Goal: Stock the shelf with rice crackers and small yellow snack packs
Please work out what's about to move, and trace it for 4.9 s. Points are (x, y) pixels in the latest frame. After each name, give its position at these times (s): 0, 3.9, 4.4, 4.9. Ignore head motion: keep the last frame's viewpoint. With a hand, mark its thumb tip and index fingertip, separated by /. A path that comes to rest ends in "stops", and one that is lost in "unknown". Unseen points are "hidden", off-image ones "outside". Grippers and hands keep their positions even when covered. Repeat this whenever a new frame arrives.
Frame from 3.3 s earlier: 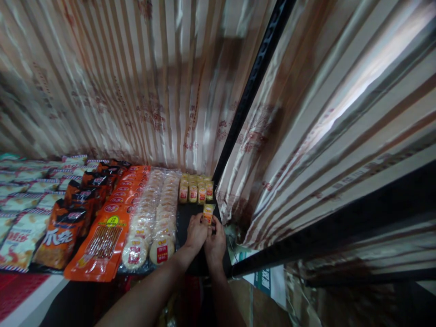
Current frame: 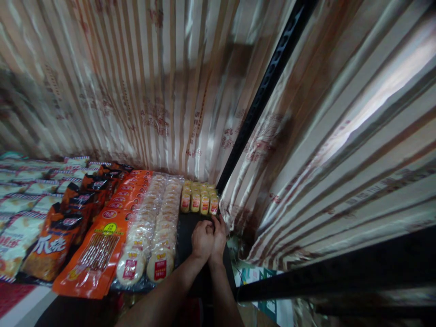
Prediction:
left hand: (208, 228)/(214, 226) outside outside outside

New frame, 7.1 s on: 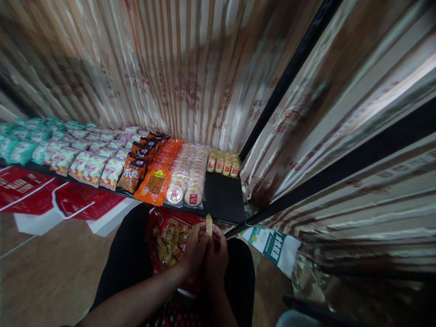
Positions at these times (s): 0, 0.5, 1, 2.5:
small yellow snack pack: (209, 225) (211, 221) (216, 216) (220, 183)
left hand: (206, 235)/(209, 228) (212, 228)/(212, 224) (212, 224)/(215, 217) (221, 192)/(219, 189)
right hand: (210, 236)/(213, 229) (216, 234)/(214, 226) (219, 228)/(218, 221) (222, 191)/(223, 185)

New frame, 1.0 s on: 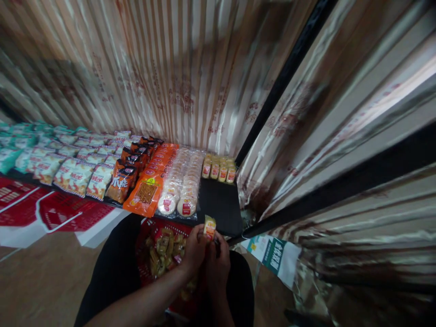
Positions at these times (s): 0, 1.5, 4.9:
small yellow snack pack: (209, 228) (214, 190) (205, 176)
left hand: (205, 236)/(209, 228) (215, 200)/(214, 196) unknown
right hand: (213, 241)/(212, 232) (217, 199)/(218, 192) unknown

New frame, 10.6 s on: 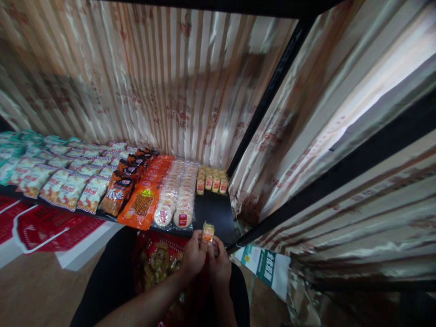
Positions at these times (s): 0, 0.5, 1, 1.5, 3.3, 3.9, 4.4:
small yellow snack pack: (208, 233) (210, 221) (211, 214) (211, 203) (209, 187) stops
left hand: (203, 239)/(205, 233) (208, 229)/(207, 221) (210, 221)/(209, 215) (210, 211)/(210, 207) (216, 197)/(220, 191) (216, 195)/(219, 187) (211, 212)/(215, 205)
right hand: (210, 242)/(211, 237) (212, 228)/(213, 224) (212, 221)/(213, 217) (211, 211)/(213, 206) (211, 195)/(212, 191) (212, 198)/(211, 192) (212, 210)/(209, 203)

